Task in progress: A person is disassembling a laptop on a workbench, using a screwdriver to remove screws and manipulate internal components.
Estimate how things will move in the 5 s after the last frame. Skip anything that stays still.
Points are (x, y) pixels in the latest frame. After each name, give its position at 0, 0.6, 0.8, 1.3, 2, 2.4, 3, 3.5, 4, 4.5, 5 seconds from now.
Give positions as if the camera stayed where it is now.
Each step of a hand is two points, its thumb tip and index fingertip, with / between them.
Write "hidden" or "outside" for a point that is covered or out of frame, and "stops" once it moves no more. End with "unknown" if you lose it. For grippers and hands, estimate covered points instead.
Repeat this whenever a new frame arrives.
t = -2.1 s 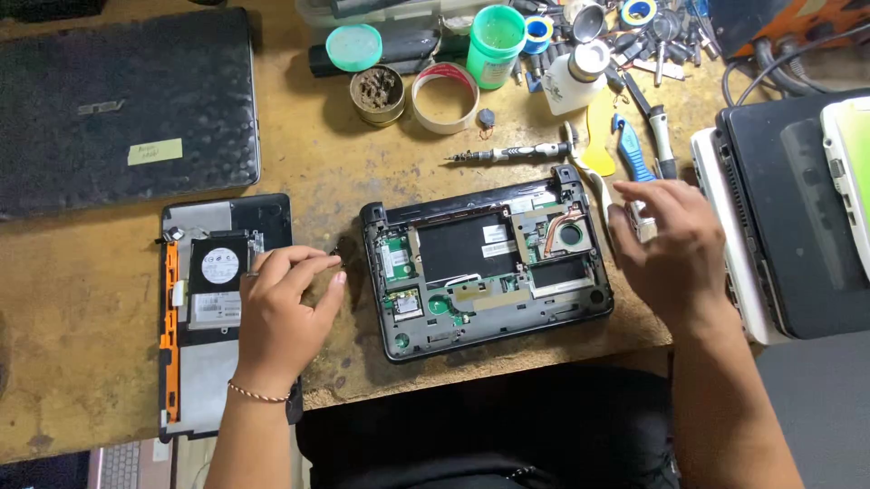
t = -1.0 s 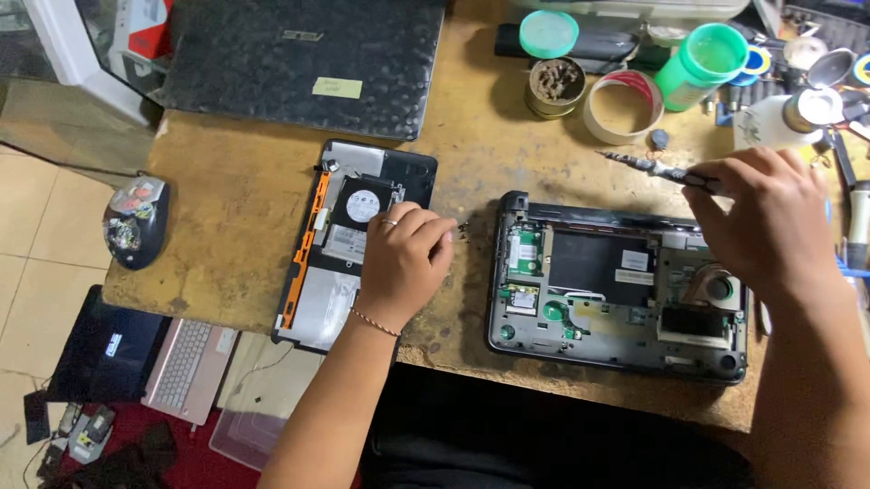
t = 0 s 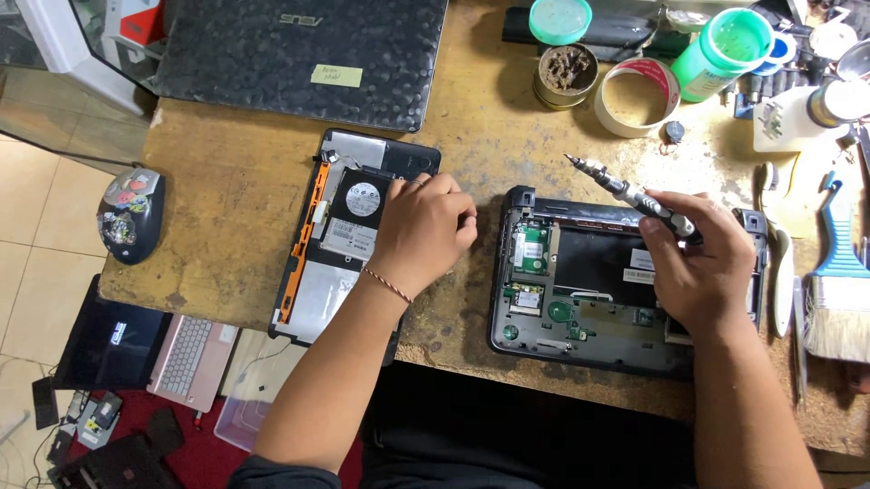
silver and black screwdriver: (635, 196) (636, 195) (638, 195) (638, 193) (683, 201) (664, 300) (640, 305) (642, 310) (638, 313) (671, 307) (667, 298)
left hand: (465, 217)/(464, 227) (460, 200)/(460, 214) (466, 205)/(465, 213) (458, 214)/(460, 212) (502, 200)/(508, 187) (526, 278)/(528, 271) (536, 285)/(535, 278) (535, 291)/(535, 285) (537, 300)/(541, 291) (523, 300)/(528, 288) (517, 300)/(524, 289)
right hand: (651, 219)/(656, 197) (655, 220)/(656, 197) (655, 218)/(657, 197) (657, 218)/(660, 197) (692, 220)/(724, 214) (681, 315)/(717, 311) (655, 314)/(688, 315) (656, 319)/(689, 318) (649, 320)/(685, 321) (688, 316)/(719, 321) (655, 311)/(688, 298)

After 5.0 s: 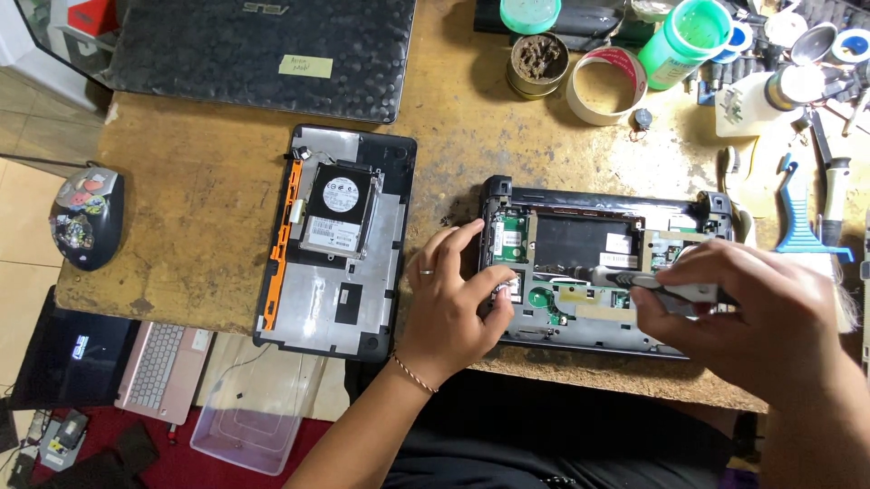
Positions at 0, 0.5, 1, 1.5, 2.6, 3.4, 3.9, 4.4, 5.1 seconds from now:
silver and black screwdriver: (647, 281) (602, 272) (571, 275) (548, 271) (546, 262) (551, 261) (551, 260) (552, 267) (556, 280)
left hand: (502, 291)/(508, 280) (503, 292)/(508, 281) (499, 290)/(505, 281) (498, 292)/(504, 281) (490, 288)/(497, 266) (436, 271)/(427, 249) (435, 270)/(428, 246) (442, 249)/(445, 233) (447, 231)/(446, 236)
right hand: (635, 295)/(666, 280) (593, 281)/(609, 278) (565, 284)/(576, 283) (533, 281)/(595, 268) (530, 274)/(595, 265) (555, 274)/(575, 241) (555, 273)/(580, 246) (547, 282)/(580, 254) (543, 294)/(582, 281)

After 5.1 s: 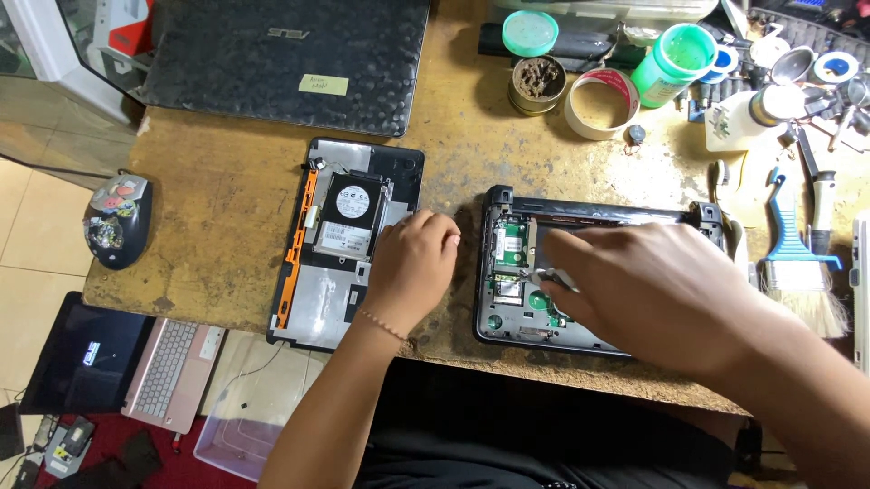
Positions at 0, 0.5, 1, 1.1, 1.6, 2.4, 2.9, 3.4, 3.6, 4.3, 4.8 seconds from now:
silver and black screwdriver: (556, 277) (648, 287) (611, 304) (611, 308) (615, 314) (613, 315) (612, 314) (633, 271) (587, 268) (562, 262) (519, 251)
left hand: (454, 236)/(453, 241) (490, 273)/(503, 276) (513, 282)/(510, 280) (514, 284)/(506, 282) (511, 290)/(512, 286) (512, 289)/(513, 286) (496, 282)/(500, 271) (486, 292)/(494, 282) (479, 294)/(487, 291) (472, 290)/(479, 295) (469, 288)/(481, 285)
right hand: (544, 290)/(580, 278) (656, 300)/(687, 295) (618, 315)/(647, 313) (614, 318)/(645, 316) (621, 325)/(649, 320) (621, 326)/(650, 322) (621, 324)/(650, 320) (621, 282)/(656, 260) (570, 286)/(598, 266) (552, 281)/(569, 262) (505, 260)/(556, 256)

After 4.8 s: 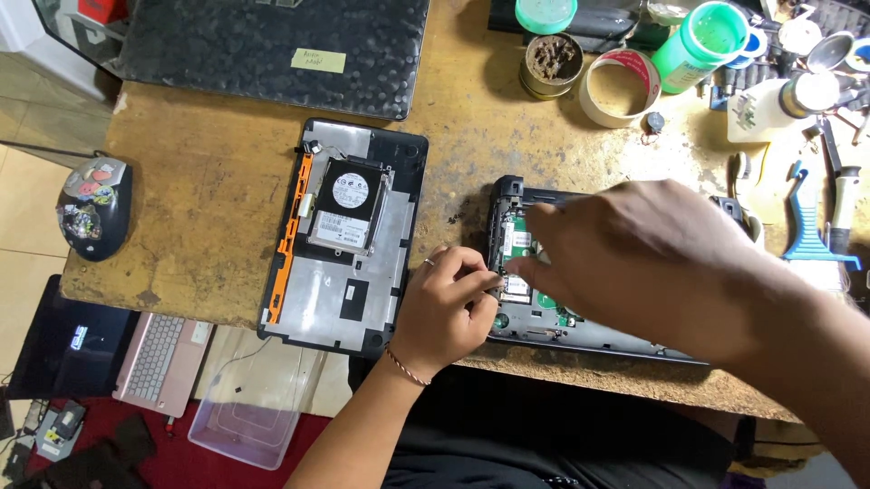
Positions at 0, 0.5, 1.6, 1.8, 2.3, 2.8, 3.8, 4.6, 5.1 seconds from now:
silver and black screwdriver: (541, 254) (547, 270) (588, 247) (636, 174) (566, 167) stops
left hand: (478, 286)/(492, 284) (481, 282)/(491, 272) (491, 273)/(494, 259) (498, 277)/(517, 262) (472, 274)/(489, 254) (480, 281)/(500, 266) (480, 285)/(501, 272) (496, 286)/(507, 277) (499, 279)/(501, 279)
right hand: (522, 261)/(579, 258) (536, 284)/(559, 239) (570, 271)/(584, 250) (637, 185)/(641, 165) (592, 190)/(598, 173) (515, 262)/(514, 251) (524, 242)/(513, 243) (523, 296)/(526, 287) (529, 294)/(527, 285)

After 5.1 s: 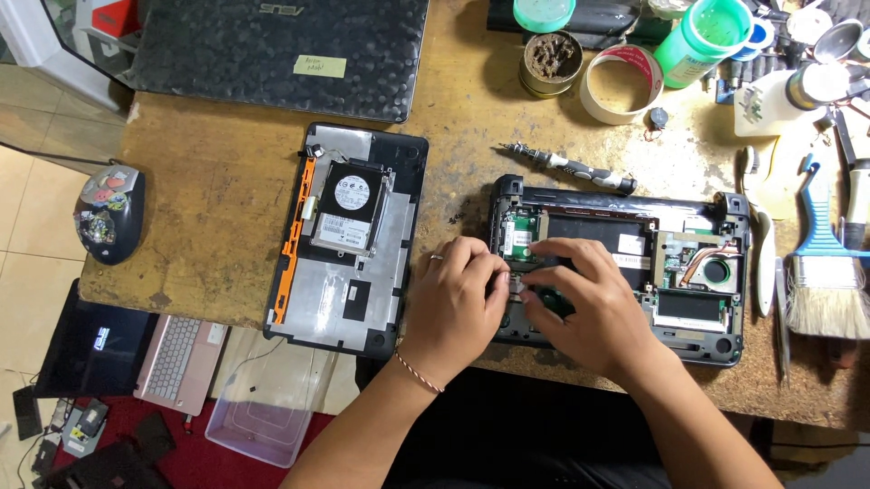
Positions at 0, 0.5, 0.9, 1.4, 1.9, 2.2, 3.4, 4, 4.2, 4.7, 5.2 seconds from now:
right hand: (528, 291)/(525, 282) (529, 282)/(529, 278) (524, 265)/(530, 245) (522, 268)/(525, 248) (522, 269)/(526, 249) (520, 270)/(525, 249) (523, 272)/(523, 260) (523, 271)/(521, 259) (522, 271)/(522, 259) (520, 271)/(524, 263) (529, 288)/(531, 269)

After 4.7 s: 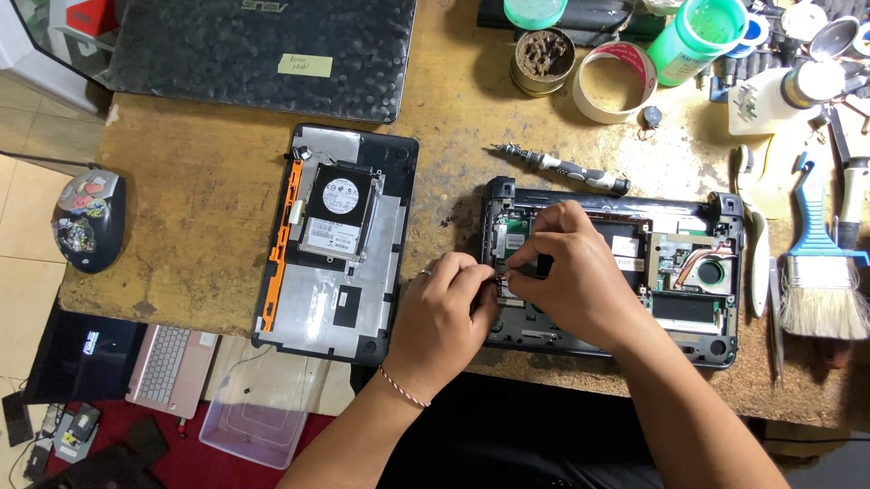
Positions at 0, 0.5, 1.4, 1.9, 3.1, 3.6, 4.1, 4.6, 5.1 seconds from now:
left hand: (489, 289)/(490, 278) (482, 292)/(488, 284) (500, 283)/(505, 279) (499, 295)/(497, 293) (501, 294)/(495, 296) (507, 295)/(499, 297) (457, 295)/(476, 285) (470, 303)/(491, 289) (478, 301)/(492, 286)
right hand: (512, 275)/(516, 267) (521, 293)/(523, 273) (518, 284)/(523, 273) (534, 274)/(535, 257) (527, 277)/(522, 252) (527, 279)/(529, 253) (513, 321)/(515, 286) (502, 326)/(505, 288) (562, 305)/(576, 261)

